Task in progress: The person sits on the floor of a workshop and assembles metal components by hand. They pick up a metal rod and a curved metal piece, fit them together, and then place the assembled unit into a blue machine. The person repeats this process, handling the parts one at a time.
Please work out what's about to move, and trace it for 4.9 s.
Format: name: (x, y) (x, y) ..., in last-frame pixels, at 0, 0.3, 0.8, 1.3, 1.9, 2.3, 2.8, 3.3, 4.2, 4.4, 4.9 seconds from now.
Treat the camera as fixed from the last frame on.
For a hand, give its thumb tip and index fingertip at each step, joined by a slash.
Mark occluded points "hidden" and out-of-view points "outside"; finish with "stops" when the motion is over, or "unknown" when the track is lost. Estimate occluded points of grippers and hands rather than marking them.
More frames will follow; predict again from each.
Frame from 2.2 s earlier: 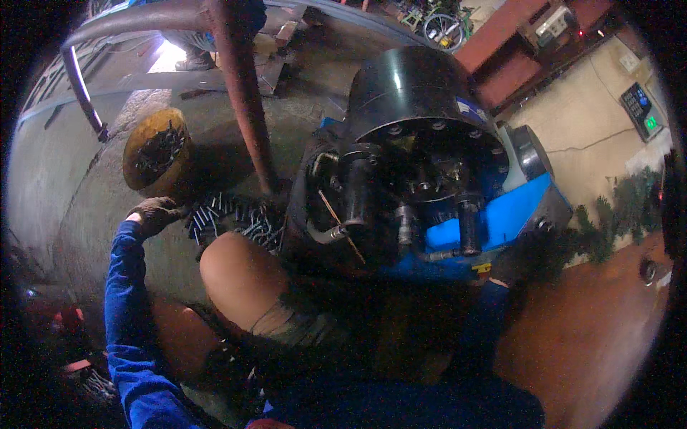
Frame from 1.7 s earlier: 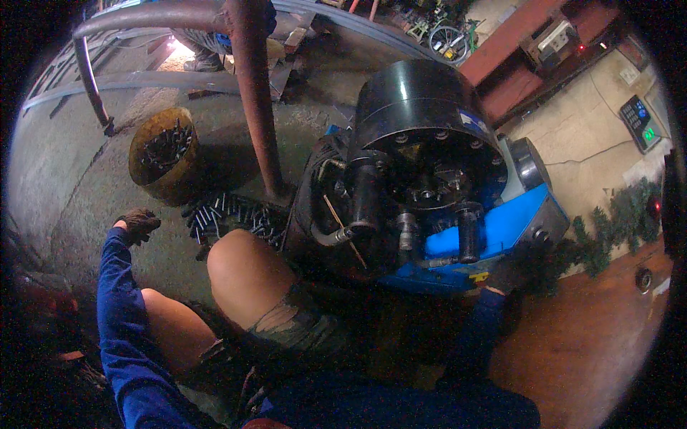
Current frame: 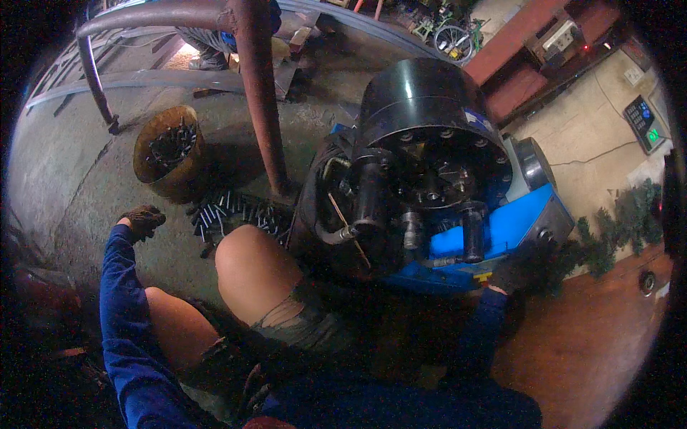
right hand: (527, 244)/(542, 232) (524, 245)/(538, 233) (528, 245)/(543, 236) (528, 245)/(542, 237) (530, 243)/(543, 233) (529, 244)/(541, 236) (529, 243)/(539, 236) (526, 245)/(535, 238) (524, 248)/(535, 241) (519, 246)/(529, 238) (526, 246)/(535, 236)

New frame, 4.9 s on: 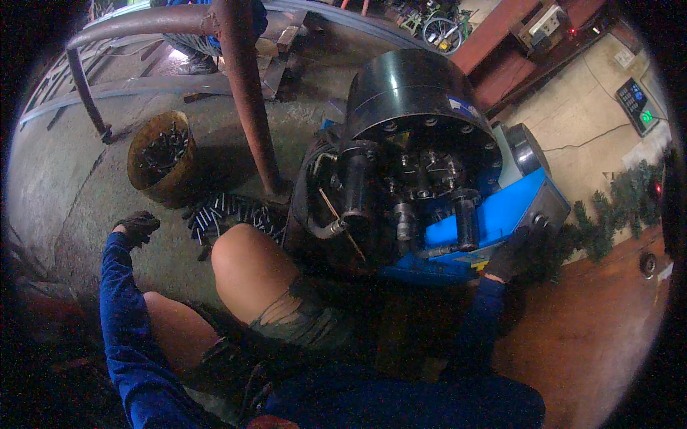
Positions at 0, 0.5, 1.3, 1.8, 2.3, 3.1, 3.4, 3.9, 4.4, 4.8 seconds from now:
bent rebar rod with metal sleeve: hidden hidden hidden hidden hidden (428, 189) (417, 189) (430, 219) (429, 241) (398, 187)
left hand: (156, 224)/(152, 223) (157, 223)/(155, 224) (265, 290)/(282, 258) (427, 210)/(437, 205) (433, 211)/(441, 197) (418, 203)/(437, 206) (406, 200)/(423, 201) (429, 262)/(452, 267) (380, 334)/(395, 330) (325, 296)/(346, 273)
right hand: (520, 231)/(528, 221) (518, 235)/(530, 225) (531, 228)/(542, 217) (534, 223)/(549, 211) (529, 227)/(542, 218) (528, 230)/(537, 221) (529, 228)/(542, 220) (529, 232)/(539, 221) (525, 231)/(533, 215) (533, 236)/(545, 222)

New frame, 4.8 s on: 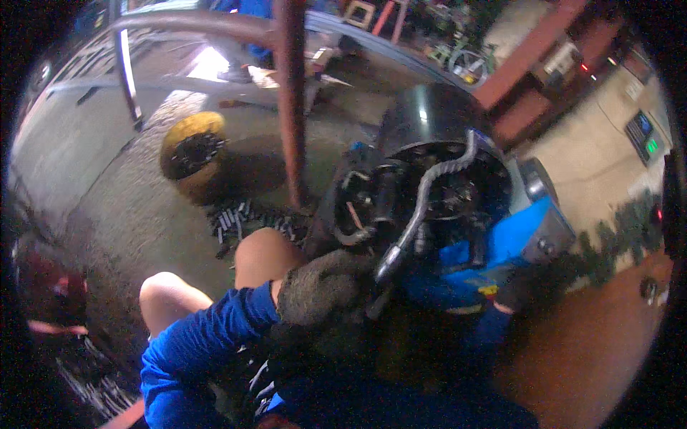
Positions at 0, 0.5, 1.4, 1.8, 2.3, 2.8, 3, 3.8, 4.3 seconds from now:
bent rebar rod with metal sleeve: (423, 198) (284, 123) (273, 147) (215, 104) hidden hidden hidden hidden hidden
bent rebar rod: hidden hidden (239, 227) (239, 227) (239, 227) (239, 227) (239, 227) (201, 195) (167, 167)
left hand: (348, 292)/(369, 273) (271, 214)/(292, 203) (156, 192)/(152, 176) (123, 190)/(121, 179) (130, 190)/(130, 184) (131, 196)/(132, 187) (131, 197)/(134, 193) (168, 197)/(161, 183) (170, 182)/(165, 186)
right hand: (540, 257)/(552, 244) (381, 199)/(386, 172) (278, 136)/(269, 135) (216, 112)/(223, 104) (273, 221)/(278, 218) (276, 223)/(280, 219) (257, 244)/(260, 240) (209, 192)/(208, 192) (253, 184)/(255, 182)

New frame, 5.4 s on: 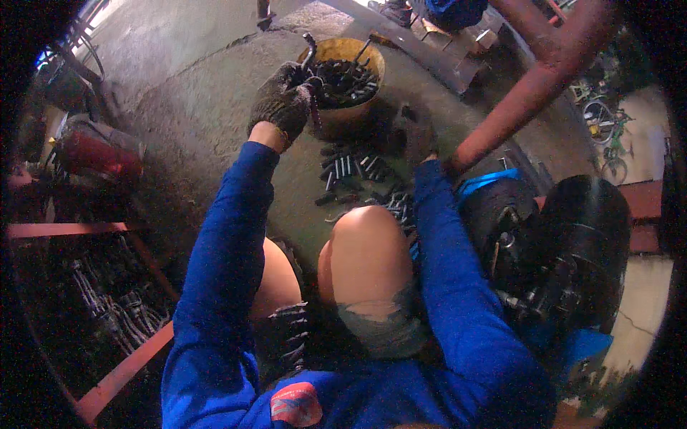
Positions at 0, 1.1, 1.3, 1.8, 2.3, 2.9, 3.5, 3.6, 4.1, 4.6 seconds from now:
bent rebar rod: (309, 75) (334, 82) (359, 79) (352, 71) (350, 81) (354, 83) stops
short dark metal sleeve: hidden (459, 130) (462, 126) (437, 128) (426, 126) (424, 124) (419, 128) stops
left hand: (314, 82)/(309, 84) (355, 96)/(361, 78) (379, 112)/(380, 87) (363, 105)/(369, 86) (360, 83)/(365, 78) (362, 82)/(368, 75) (362, 81)/(368, 74) (361, 81)/(368, 74) (364, 83)/(370, 76) (362, 87)/(368, 76)
right hand: (398, 120)/(403, 113) (450, 130)/(469, 115) (464, 130)/(473, 116) (453, 143)/(448, 117) (453, 133)/(440, 116) (450, 132)/(439, 115) (436, 153)/(428, 118) stops

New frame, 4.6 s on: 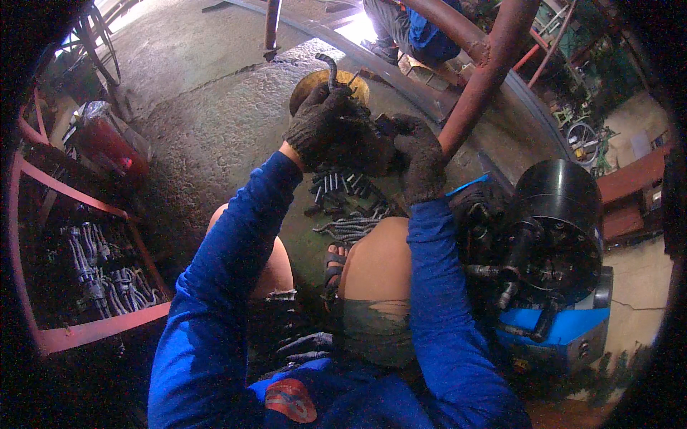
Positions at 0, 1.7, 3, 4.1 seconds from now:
right hand: (398, 141)/(393, 119) (414, 127)/(398, 118) (420, 123)/(393, 120) (387, 137)/(390, 122)

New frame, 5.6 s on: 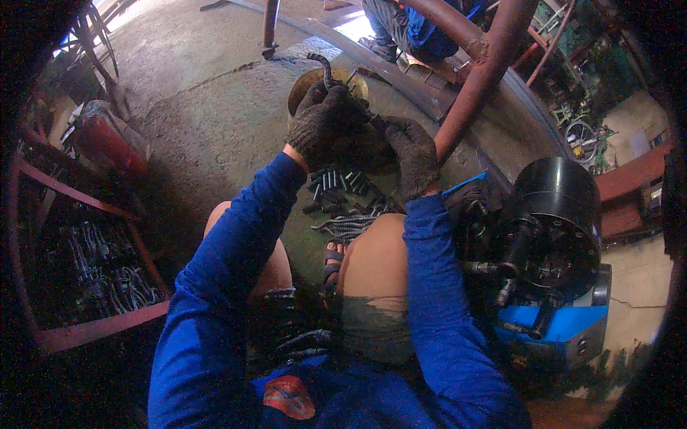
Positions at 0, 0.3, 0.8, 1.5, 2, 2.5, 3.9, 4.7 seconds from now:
bent rebar rod: (332, 86) (330, 86) (331, 87) (387, 143) (467, 282) (446, 302) (438, 295) (427, 291)
short dark metal sleeve: (381, 125) (379, 126) (380, 126) (394, 217) (435, 345) (428, 362) (430, 347) (430, 346)
left hand: (341, 95)/(346, 88) (341, 98)/(346, 92) (344, 95)/(348, 90) (389, 140)/(403, 140) (444, 301)/(446, 286) (450, 321)/(458, 311) (447, 309)/(460, 293) (436, 306)/(447, 288)
right hand: (390, 131)/(383, 122) (390, 135)/(383, 121) (390, 131)/(382, 122) (393, 226)/(387, 208) (437, 346)/(440, 315) (429, 364)/(435, 333) (424, 355)/(433, 318) (424, 353)/(436, 314)

